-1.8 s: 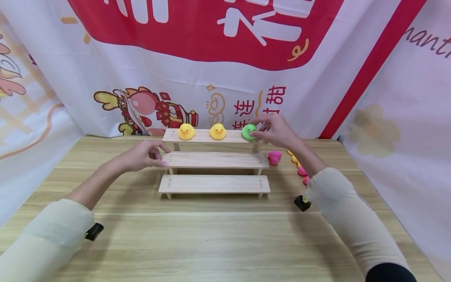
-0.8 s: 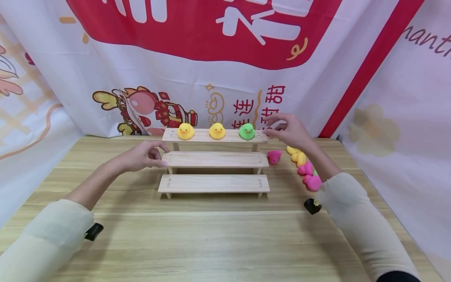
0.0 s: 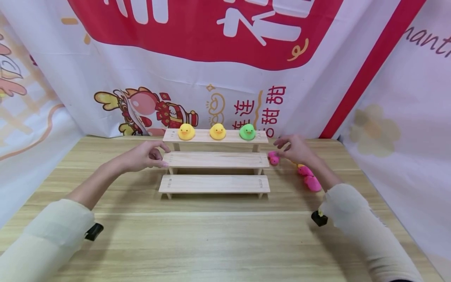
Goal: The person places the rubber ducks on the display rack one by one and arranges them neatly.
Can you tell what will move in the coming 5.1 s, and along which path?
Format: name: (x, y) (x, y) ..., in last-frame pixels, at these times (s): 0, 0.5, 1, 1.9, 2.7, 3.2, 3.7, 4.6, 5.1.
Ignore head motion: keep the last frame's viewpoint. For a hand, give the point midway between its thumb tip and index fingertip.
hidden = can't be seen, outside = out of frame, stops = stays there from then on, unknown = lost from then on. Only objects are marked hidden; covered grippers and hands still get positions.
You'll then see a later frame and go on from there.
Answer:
pink rubber duck: (273, 158) (274, 157) (274, 157) (273, 155) (275, 146) (279, 136) (282, 126) (270, 119) (260, 122)
right hand: (271, 150) (269, 154) (267, 156) (267, 154) (270, 143) (277, 133) (279, 127) (268, 120) (257, 123)

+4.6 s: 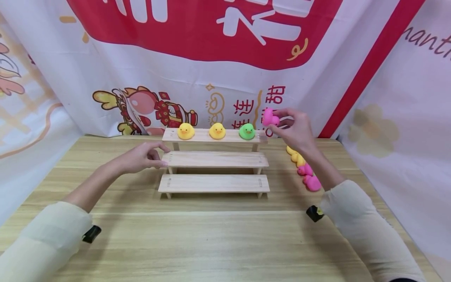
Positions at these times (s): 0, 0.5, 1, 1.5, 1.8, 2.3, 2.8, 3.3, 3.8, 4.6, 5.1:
pink rubber duck: (270, 118) (259, 122) (239, 135) (224, 144) (217, 148) (208, 151) (202, 151) (197, 152) (189, 156) stops
right hand: (267, 120) (256, 123) (238, 137) (222, 146) (214, 149) (206, 151) (199, 152) (193, 153) (183, 156) (180, 156) (183, 152)

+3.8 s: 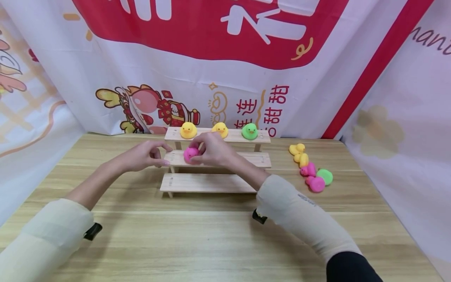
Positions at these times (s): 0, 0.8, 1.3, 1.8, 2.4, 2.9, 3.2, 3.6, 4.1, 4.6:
right hand: (186, 156) (183, 155) (186, 151) (208, 151) (236, 151) (257, 150) (276, 149) (291, 156) (296, 155) (292, 156)

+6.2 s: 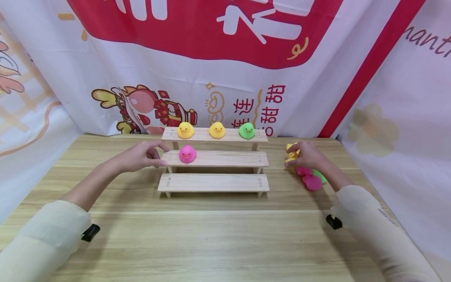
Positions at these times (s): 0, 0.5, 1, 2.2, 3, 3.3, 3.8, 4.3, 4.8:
yellow rubber duck: (291, 159) (291, 162) (290, 163) (280, 155) (267, 154) (260, 154) (244, 151) (231, 150) (224, 152)
right hand: (283, 159) (284, 160) (284, 160) (274, 153) (262, 152) (255, 151) (239, 149) (226, 150) (219, 151)

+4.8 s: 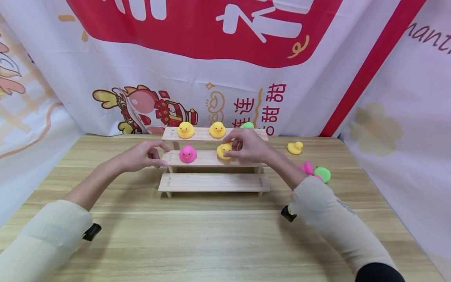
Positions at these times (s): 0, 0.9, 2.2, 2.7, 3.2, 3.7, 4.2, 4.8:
right hand: (219, 150) (215, 154) (249, 150) (270, 148) (285, 148) (291, 144) (294, 146) (294, 147)

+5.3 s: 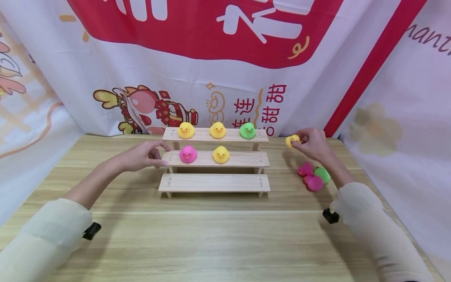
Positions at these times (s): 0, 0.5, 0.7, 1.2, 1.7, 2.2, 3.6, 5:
yellow rubber duck: (292, 142) (287, 135) (283, 136) (276, 137) (270, 140) (268, 141) (251, 156) (251, 156)
right hand: (289, 139) (285, 134) (281, 134) (273, 135) (267, 138) (264, 139) (247, 155) (278, 153)

